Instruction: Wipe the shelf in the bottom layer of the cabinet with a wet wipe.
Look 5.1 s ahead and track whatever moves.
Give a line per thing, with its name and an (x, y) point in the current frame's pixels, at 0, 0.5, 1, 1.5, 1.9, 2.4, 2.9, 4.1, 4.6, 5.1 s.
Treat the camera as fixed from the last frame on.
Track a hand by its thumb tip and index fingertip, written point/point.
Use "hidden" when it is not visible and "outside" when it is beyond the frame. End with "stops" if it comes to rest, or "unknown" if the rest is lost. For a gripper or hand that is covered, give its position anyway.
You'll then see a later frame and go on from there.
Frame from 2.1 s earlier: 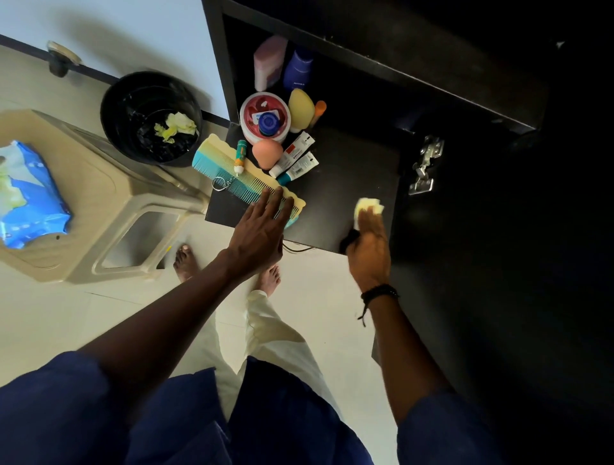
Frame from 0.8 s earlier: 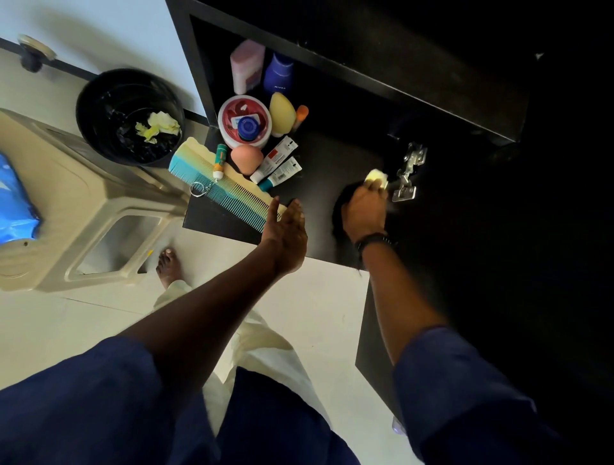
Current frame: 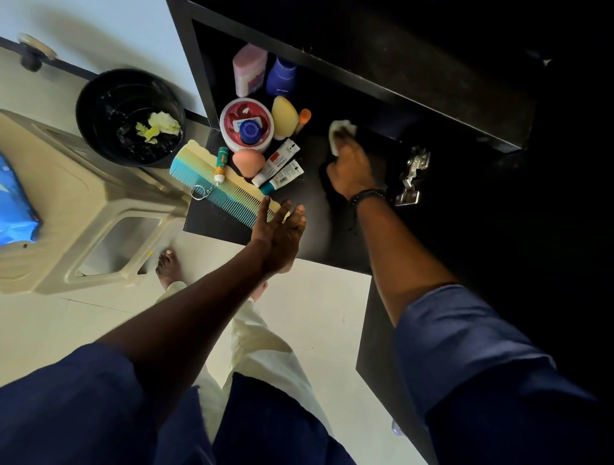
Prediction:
yellow wet wipe: (341, 131) (315, 191) (301, 191) (313, 209) (324, 234) (307, 225) (304, 165) (349, 22) stops
blue lotion bottle: (281, 77) (281, 77) (281, 77) (281, 77) (281, 77) (281, 77) (281, 77) hidden (349, 114) (372, 128)
left hand: (286, 244)/(304, 212) (287, 250)/(302, 215) (260, 258)/(267, 212) (258, 264)/(268, 219) (250, 277)/(255, 230) (240, 274)/(238, 226) (242, 248)/(239, 199) (262, 76)/(262, 63) (329, 67)/(301, 103) unknown
right hand: (337, 162)/(341, 136) (318, 232)/(320, 200) (298, 227)/(300, 196) (310, 241)/(317, 216) (309, 255)/(314, 240) (310, 243)/(316, 226) (297, 197)/(301, 171) (288, 78)/(294, 81) (368, 111)/(380, 98) unknown

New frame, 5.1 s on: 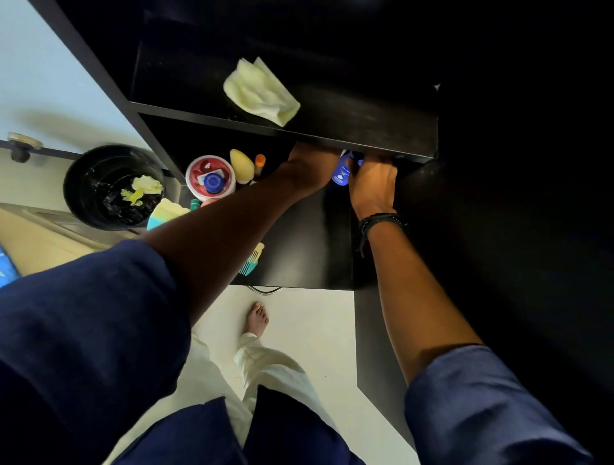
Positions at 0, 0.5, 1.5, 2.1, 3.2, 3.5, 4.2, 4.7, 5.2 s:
blue lotion bottle: (319, 159) (343, 167) (354, 162) stops
yellow oval bottle: (242, 166) (242, 166) (255, 171) (332, 182) (337, 176) stops
slim orange-capped tube: (259, 164) (259, 164) (267, 170) (343, 190) stops
round white jar with red and blue top: (210, 177) (210, 177) (210, 177) (210, 177) (210, 177) (210, 177) (218, 173) (228, 167) (312, 199)

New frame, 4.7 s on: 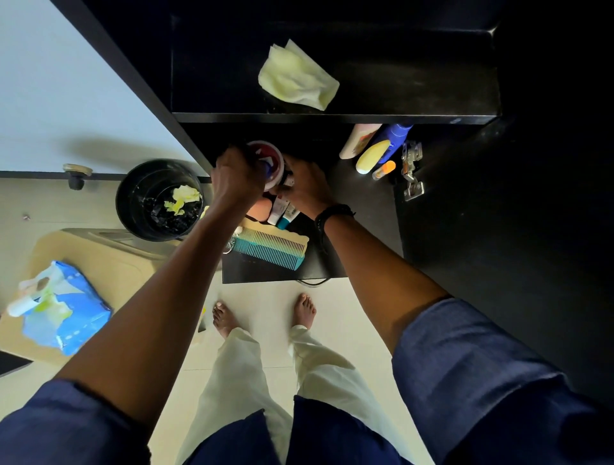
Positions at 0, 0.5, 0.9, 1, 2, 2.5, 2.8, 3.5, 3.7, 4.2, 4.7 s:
round white jar with red and blue top: (266, 164) (354, 183) (383, 192) stops
peach oval bottle: (260, 208) (260, 208) (260, 208) (260, 208) (264, 209) (287, 206) (338, 201) hidden hidden hidden (353, 167)
pair of small white ointment tubes: (283, 212) (283, 212) (283, 212) (283, 212) (287, 195) (320, 210) (385, 234) (387, 232) (389, 229) (394, 228) (392, 234)
left hand: (253, 159)/(245, 153) (350, 175)/(342, 164) (379, 190)/(374, 173) (377, 193)/(375, 173) (256, 215)/(267, 198) (286, 212)/(289, 200) (336, 201)/(336, 189) (361, 172)/(355, 149) (359, 168)/(354, 151) (365, 166)/(360, 150) (302, 204)/(294, 181)
right hand: (271, 193)/(275, 161) (346, 212)/(357, 190) (374, 214)/(390, 197) (376, 216)/(392, 199) (277, 200)/(315, 186) (327, 222)/(332, 211) (386, 243)/(393, 241) (369, 246)/(379, 241) (374, 251)/(387, 234) (380, 248)/(391, 229) (298, 253)/(311, 231)

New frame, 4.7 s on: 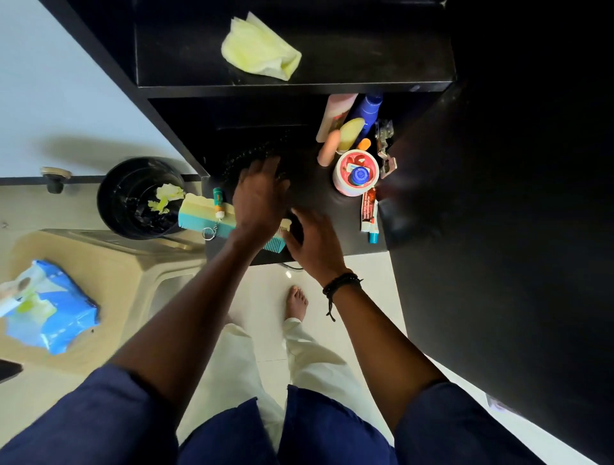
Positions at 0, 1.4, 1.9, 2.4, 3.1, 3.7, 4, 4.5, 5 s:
yellow wet wipe: (260, 48) (260, 48) (260, 48) (260, 48) (260, 48) (279, 203) (268, 222) (284, 132) (263, 202)
yellow comb: (226, 214) (335, 213) (343, 215) (342, 214) (338, 217) stops
teal comb: (221, 229) (323, 224) (331, 216) hidden hidden (358, 265) stops
green tube-shaped keychain: (219, 204) (304, 207) (330, 207) (336, 208) (303, 224) stops
left hand: (280, 184)/(271, 162) (306, 217)/(295, 210) (330, 216)/(324, 212) (333, 222)/(327, 207) (278, 186)/(270, 172) (235, 243)/(212, 224) (231, 256)/(209, 241) (209, 255)/(210, 243) (201, 252)/(207, 237)
right hand: (280, 233)/(292, 212) (335, 250)/(355, 232) (352, 253)/(372, 229) (354, 248)/(374, 225) (262, 96)/(292, 70) (277, 205)/(280, 198) (260, 262)/(264, 246) (253, 168)/(276, 138) (254, 245)/(266, 206)

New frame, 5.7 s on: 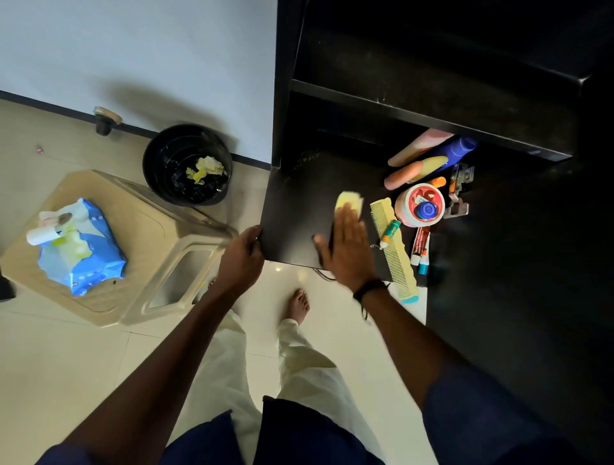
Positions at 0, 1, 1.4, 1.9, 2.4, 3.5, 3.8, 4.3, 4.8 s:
yellow wet wipe: (349, 202) (325, 207) (338, 195) (296, 163) (316, 138) (323, 253) (321, 199) (355, 232) (319, 166)
left hand: (257, 238)/(265, 228) (252, 241)/(252, 227) (247, 239)/(251, 230) (250, 228)/(253, 219) (251, 230)/(256, 221) (253, 243)/(255, 238) (253, 246)/(255, 240) (254, 245)/(262, 244) (259, 246)/(265, 219)
right hand: (320, 238)/(341, 214) (312, 238)/(319, 218) (325, 226)/(335, 210) (293, 200)/(293, 178) (308, 169)/(310, 148) (318, 274)/(323, 257) (309, 226)/(316, 209) (338, 256)/(351, 243) (319, 200)/(316, 173)

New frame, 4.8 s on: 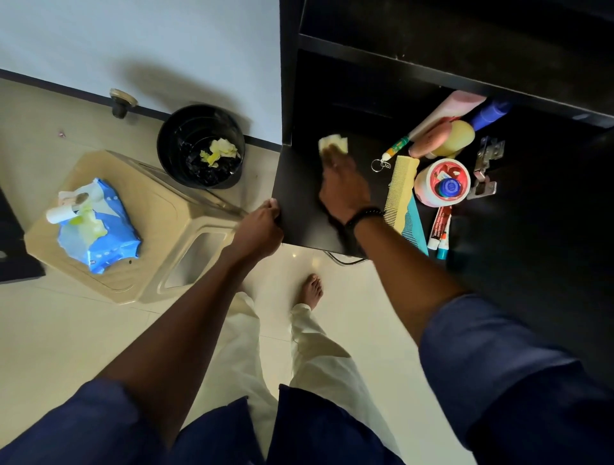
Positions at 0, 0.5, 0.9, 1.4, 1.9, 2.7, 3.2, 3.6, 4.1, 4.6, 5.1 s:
yellow wet wipe: (333, 145) (315, 105) (375, 118) (274, 199) (281, 205) (323, 172) (309, 129) (353, 159) (360, 38) (181, 121) (133, 89)
left hand: (269, 226)/(275, 199) (267, 224)/(275, 199) (267, 225)/(275, 201) (256, 219)/(257, 213) (264, 212)/(267, 203) (270, 203)/(274, 192) (272, 205)/(274, 189) (285, 221)/(283, 203) (267, 172)/(265, 143) (150, 119)/(144, 100) (107, 160)/(109, 153)
right hand: (331, 179)/(328, 151) (300, 139)/(307, 112) (359, 134)/(375, 118) (280, 227)/(272, 213) (287, 237)/(281, 219) (330, 197)/(325, 171) (310, 159)/(302, 143) (353, 177)/(351, 164) (353, 78)/(352, 44) (191, 120)/(173, 101) (164, 104)/(177, 89)

